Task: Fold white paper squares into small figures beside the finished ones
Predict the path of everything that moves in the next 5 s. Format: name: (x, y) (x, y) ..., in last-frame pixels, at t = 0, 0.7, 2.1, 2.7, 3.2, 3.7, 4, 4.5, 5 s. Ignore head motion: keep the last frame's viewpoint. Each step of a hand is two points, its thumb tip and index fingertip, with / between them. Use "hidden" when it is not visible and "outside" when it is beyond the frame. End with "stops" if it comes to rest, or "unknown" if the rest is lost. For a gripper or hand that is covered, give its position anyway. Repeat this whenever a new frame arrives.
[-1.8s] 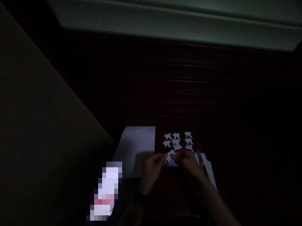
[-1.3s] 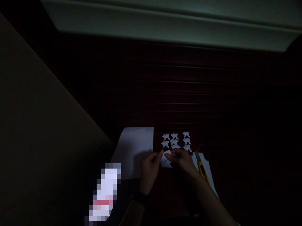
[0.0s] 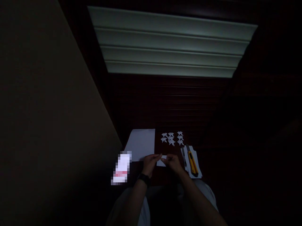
partly folded white paper square: (162, 161) (163, 163) (162, 167) (161, 164) (163, 166) (162, 165) stops
left hand: (162, 156)/(162, 156) (166, 161)/(165, 160) (163, 164)/(162, 163) (159, 161)/(159, 161) (162, 165)/(161, 164) (160, 162)/(161, 161) (158, 160)/(159, 160) (156, 159)/(157, 158) (158, 160)/(158, 157)
right hand: (163, 160)/(165, 162) (168, 160)/(168, 162) (161, 171)/(163, 164) (164, 165)/(167, 160) (163, 167)/(165, 164) (164, 166)/(166, 163) (164, 165)/(166, 161) (162, 171)/(161, 163) (165, 170)/(162, 161)

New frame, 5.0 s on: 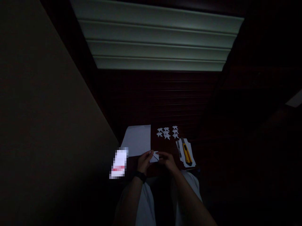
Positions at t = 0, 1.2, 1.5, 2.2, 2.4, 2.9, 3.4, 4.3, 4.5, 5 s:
partly folded white paper square: (155, 157) (155, 158) (155, 158) (155, 159) (156, 158) (157, 159) (157, 160) (157, 164) stops
left hand: (153, 153)/(153, 151) (156, 156)/(156, 155) (156, 156)/(155, 155) (156, 157)/(156, 155) (156, 156)/(157, 156) (159, 159)/(157, 152) (157, 155)/(157, 154) stops
right hand: (160, 161)/(157, 154) (161, 159)/(158, 156) (160, 158)/(158, 157) (159, 158)/(159, 159) (160, 156)/(160, 157) (161, 155)/(162, 155) (160, 157)/(162, 154) stops

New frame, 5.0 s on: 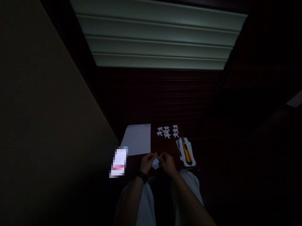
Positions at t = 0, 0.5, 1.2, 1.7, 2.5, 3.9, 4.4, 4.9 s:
left hand: (157, 155)/(158, 155) (161, 160)/(159, 154) (159, 161)/(158, 154) (159, 161)/(158, 155) (158, 157)/(159, 155) stops

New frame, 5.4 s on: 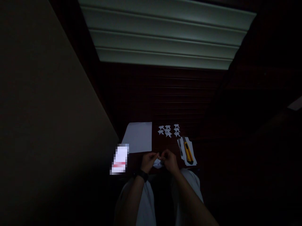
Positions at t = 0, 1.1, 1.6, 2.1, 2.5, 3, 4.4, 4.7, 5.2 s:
partly folded white paper square: (158, 163) (159, 165) (159, 164) (160, 166) (158, 143) (160, 134) (165, 134) stops
left hand: (159, 154)/(160, 157) (162, 156)/(162, 157) (161, 156)/(162, 156) (160, 158)/(161, 160) (157, 137)/(157, 140) (157, 133)/(159, 134) (162, 133)/(163, 133) stops
right hand: (162, 156)/(163, 156) (161, 160)/(163, 156) (162, 160)/(164, 156) (163, 160)/(159, 157) (161, 138)/(160, 133) (162, 134)/(161, 132) (164, 134)/(163, 134) stops

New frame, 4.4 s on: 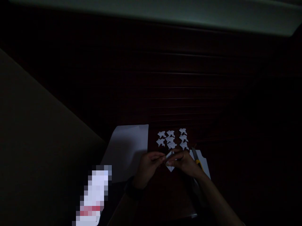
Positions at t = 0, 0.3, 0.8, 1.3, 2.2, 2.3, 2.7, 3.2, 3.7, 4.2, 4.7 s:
right hand: (169, 163)/(166, 161) (168, 165)/(166, 163) (169, 166)/(167, 165) (167, 160)/(166, 159) (173, 154)/(171, 144) (170, 158)/(170, 146) (170, 159)/(169, 150) (166, 160)/(167, 149) (169, 160)/(168, 149) (169, 160)/(169, 148) (170, 164)/(167, 150)

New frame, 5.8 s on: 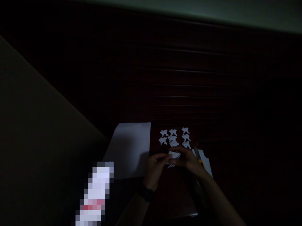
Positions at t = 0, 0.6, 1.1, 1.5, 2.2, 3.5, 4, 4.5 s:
right hand: (174, 161)/(171, 149) (177, 153)/(173, 153) (176, 154)/(173, 154) stops

